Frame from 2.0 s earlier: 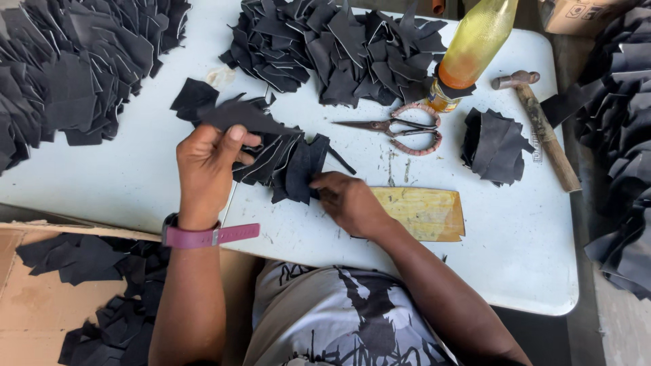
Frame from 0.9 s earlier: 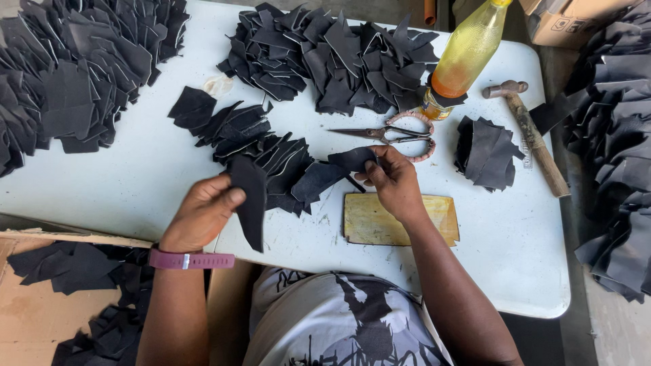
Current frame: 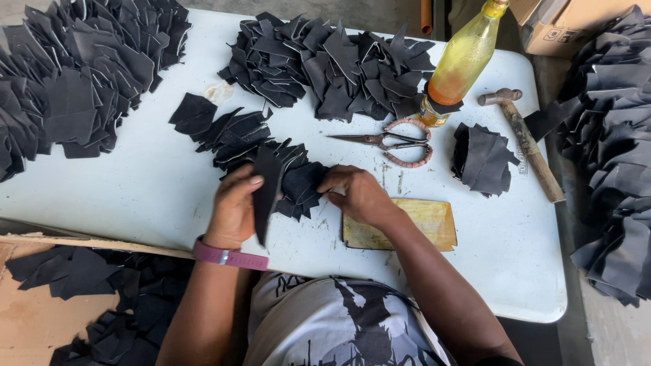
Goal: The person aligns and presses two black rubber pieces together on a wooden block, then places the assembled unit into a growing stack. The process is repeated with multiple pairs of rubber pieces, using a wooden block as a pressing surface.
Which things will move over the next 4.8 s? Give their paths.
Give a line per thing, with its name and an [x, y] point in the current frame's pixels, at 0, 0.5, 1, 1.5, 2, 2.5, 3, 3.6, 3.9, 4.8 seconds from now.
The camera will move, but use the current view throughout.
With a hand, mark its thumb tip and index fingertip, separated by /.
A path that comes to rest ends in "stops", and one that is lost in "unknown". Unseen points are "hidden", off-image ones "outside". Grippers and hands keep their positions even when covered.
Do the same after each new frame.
long tapered black rubber piece: [267, 191] [280, 179] [277, 177] [282, 176] [272, 184] [262, 181] [310, 195] [323, 195] [350, 193] [351, 198]
curled black rubber piece: hidden hidden hidden hidden hidden hidden [347, 138] [381, 177] [375, 189] [383, 206]
flat angular black rubber piece: hidden hidden hidden [358, 158] [369, 148] [330, 233] stops
left hand: [260, 177]/[268, 168] [268, 164]/[274, 158] [262, 164]/[269, 152] [269, 162]/[274, 158] [264, 165]/[272, 162] [254, 176]/[257, 167] [308, 190]/[303, 183] [321, 192]/[313, 164] [357, 192]/[358, 185] [354, 203]/[356, 179]
right hand: [327, 198]/[320, 187] [307, 200]/[306, 180] [303, 174]/[305, 174] [370, 137]/[364, 149] [387, 130]/[380, 137] [332, 165]/[336, 143] [361, 146]/[354, 139] [394, 175]/[395, 168] [386, 184]/[398, 174] [388, 234]/[381, 183]

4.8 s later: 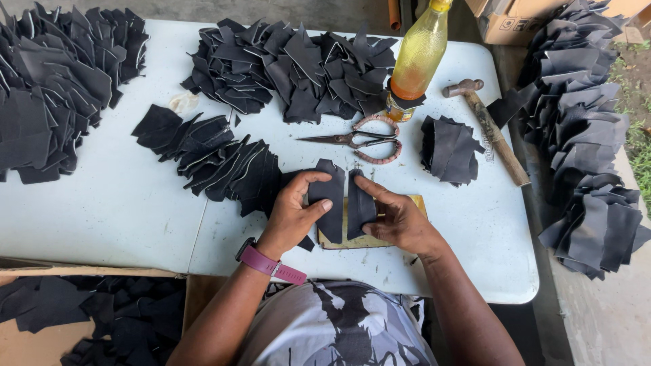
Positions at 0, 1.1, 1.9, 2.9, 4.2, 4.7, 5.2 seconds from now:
long tapered black rubber piece: [328, 199] [359, 216] [355, 214] [357, 212] [357, 215] [357, 211] [349, 198]
curled black rubber piece: [360, 204] [385, 226] [380, 222] [378, 221] [383, 228] [377, 213] [377, 213]
left hand: [331, 204]/[330, 179] [359, 211]/[364, 179] [354, 191]/[353, 171] [355, 200]/[344, 189] [357, 204]/[360, 193] [358, 197]/[362, 187] [352, 183]/[353, 173]
right hand: [367, 232]/[356, 182] [374, 260]/[387, 203] [374, 251]/[387, 212] [369, 252]/[375, 230] [379, 269]/[383, 235] [377, 276]/[371, 251] [374, 275]/[364, 245]

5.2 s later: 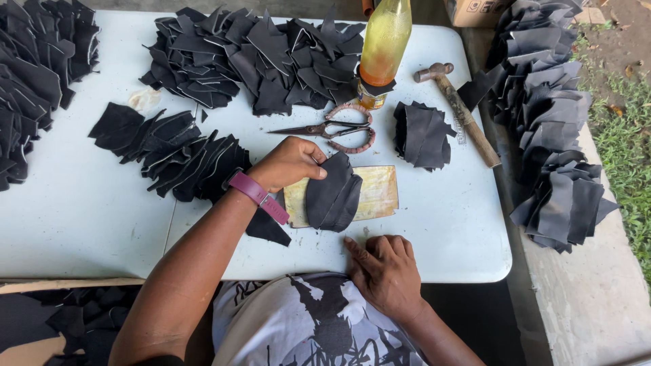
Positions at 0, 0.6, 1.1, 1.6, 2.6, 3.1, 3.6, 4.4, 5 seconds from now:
long tapered black rubber piece: [327, 190] [329, 190] [330, 187] [330, 188] [331, 192] [331, 192] [326, 201] [326, 202] [275, 192]
curled black rubber piece: [347, 203] [347, 203] [347, 203] [347, 203] [346, 204] [351, 202] [350, 207] [349, 210] [435, 217]
left hand: [329, 175]/[329, 164] [331, 177]/[327, 167] [327, 126]/[332, 129] [334, 177]/[339, 142] [335, 179]/[336, 151] [333, 178]/[335, 166] [329, 167]/[337, 173] [336, 178]/[336, 180] [280, 162]/[275, 164]
right hand: [355, 265]/[344, 236] [353, 263]/[345, 229] [350, 262]/[346, 227] [350, 264]/[350, 230] [368, 177]/[365, 137] [376, 174]/[370, 162] [370, 171]/[349, 172] [349, 190]/[347, 184] [435, 195]/[432, 186]

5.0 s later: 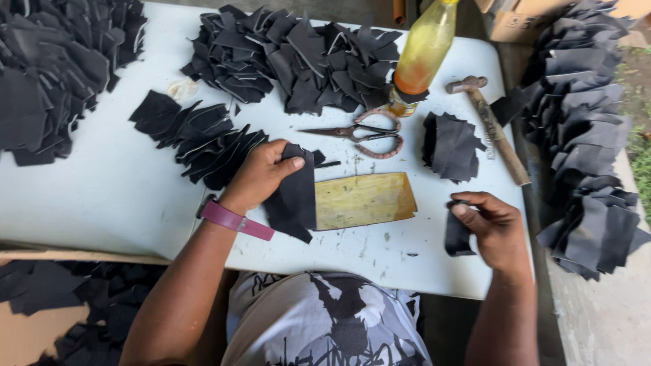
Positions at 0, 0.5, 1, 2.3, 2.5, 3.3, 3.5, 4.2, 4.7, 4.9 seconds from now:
long tapered black rubber piece: [297, 190] [232, 206] [244, 217] [202, 225] [187, 228] [194, 214] hidden hidden hidden hidden
curled black rubber piece: [458, 230] [467, 236] [472, 245] stops
thick bunch of black rubber pieces: [222, 156] [222, 156] [222, 156] [222, 156] [222, 156] [222, 156] [222, 156] [244, 164] [232, 142] [230, 144]
left hand: [304, 161]/[300, 163] [234, 177]/[240, 173] [241, 195]/[247, 185] [210, 193]/[214, 190] [192, 192]/[198, 187] [211, 163]/[190, 180] [264, 210]/[218, 163] [280, 206]/[248, 150] [234, 154]/[227, 147] [229, 158]/[231, 153]
right hand: [457, 208]/[455, 198] [461, 215]/[460, 209] [475, 213]/[481, 198] [234, 188]/[223, 156] [244, 192]/[210, 172] [357, 208]/[345, 196] [337, 199]/[325, 178] [294, 178]/[273, 168] [308, 151]/[321, 118] [288, 159]/[298, 126]

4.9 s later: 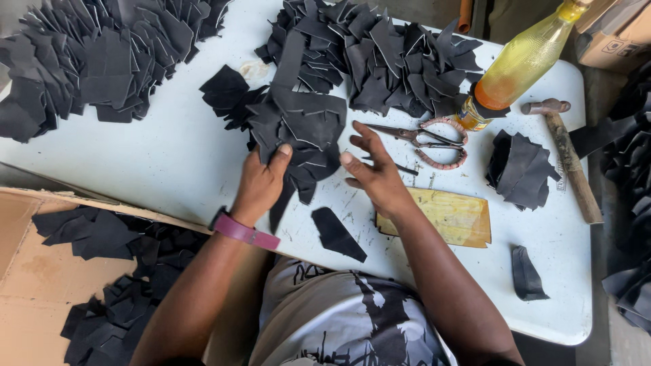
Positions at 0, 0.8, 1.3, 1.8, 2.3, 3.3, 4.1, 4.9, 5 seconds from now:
long tapered black rubber piece: hidden hidden hidden hidden hidden hidden hidden [221, 181] [237, 178]
thick bunch of black rubber pieces: [300, 132] [318, 179] [314, 183] [314, 179] [328, 150] [320, 142] stops
small bunch of black rubber pieces: [232, 97] [232, 97] [242, 104] [219, 78] [274, 175] [280, 193] [273, 175] hidden hidden
left hand: [288, 144]/[288, 140] [248, 168]/[238, 172] [307, 153]/[261, 82] [246, 77]/[226, 68] [296, 177]/[296, 172] [290, 141]/[296, 140] [241, 183]/[226, 182] [218, 159]/[225, 155] [239, 165]/[246, 167]
right hand: [344, 154]/[357, 123] [345, 170]/[353, 147] [320, 175]/[319, 150] [324, 249]/[316, 195] [341, 207]/[353, 181] [305, 216]/[302, 186] [308, 232]/[291, 200] [290, 218]/[303, 157] [300, 198]/[310, 149]

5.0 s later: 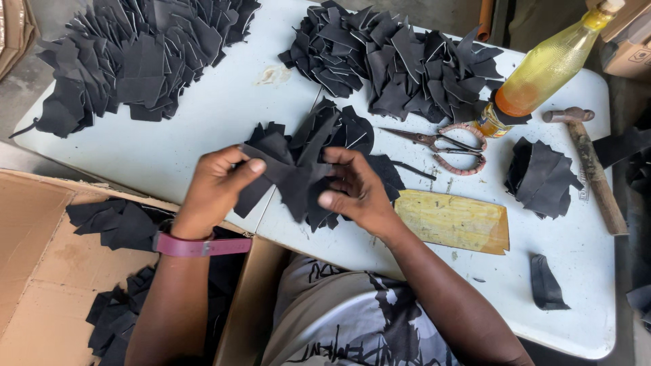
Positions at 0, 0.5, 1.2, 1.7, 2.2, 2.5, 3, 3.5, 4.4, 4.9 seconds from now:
long tapered black rubber piece: [258, 177] [236, 151] [401, 198] [407, 216] [410, 213] [410, 214] [418, 201] [411, 207] [398, 212] [410, 216]
pointed black rubber piece: hidden [354, 184] [454, 211] [447, 219] [441, 230] [440, 230] [447, 220] [436, 223] [416, 230] [439, 228]
left hand: [261, 164]/[267, 166] [236, 128]/[235, 143] [405, 200]/[394, 161] [421, 209]/[423, 200] [426, 201]/[426, 184] [425, 199]/[425, 182] [439, 188]/[434, 171] [429, 193]/[431, 179] [413, 193]/[403, 169] [416, 193]/[411, 180]
right hand: [318, 198]/[329, 151] [336, 177]/[335, 181] [446, 208]/[464, 174] [453, 212]/[445, 221] [446, 219]/[437, 230] [441, 218]/[436, 232] [446, 243]/[450, 200] [438, 254]/[460, 211] [443, 259]/[461, 226] [452, 259]/[466, 226]

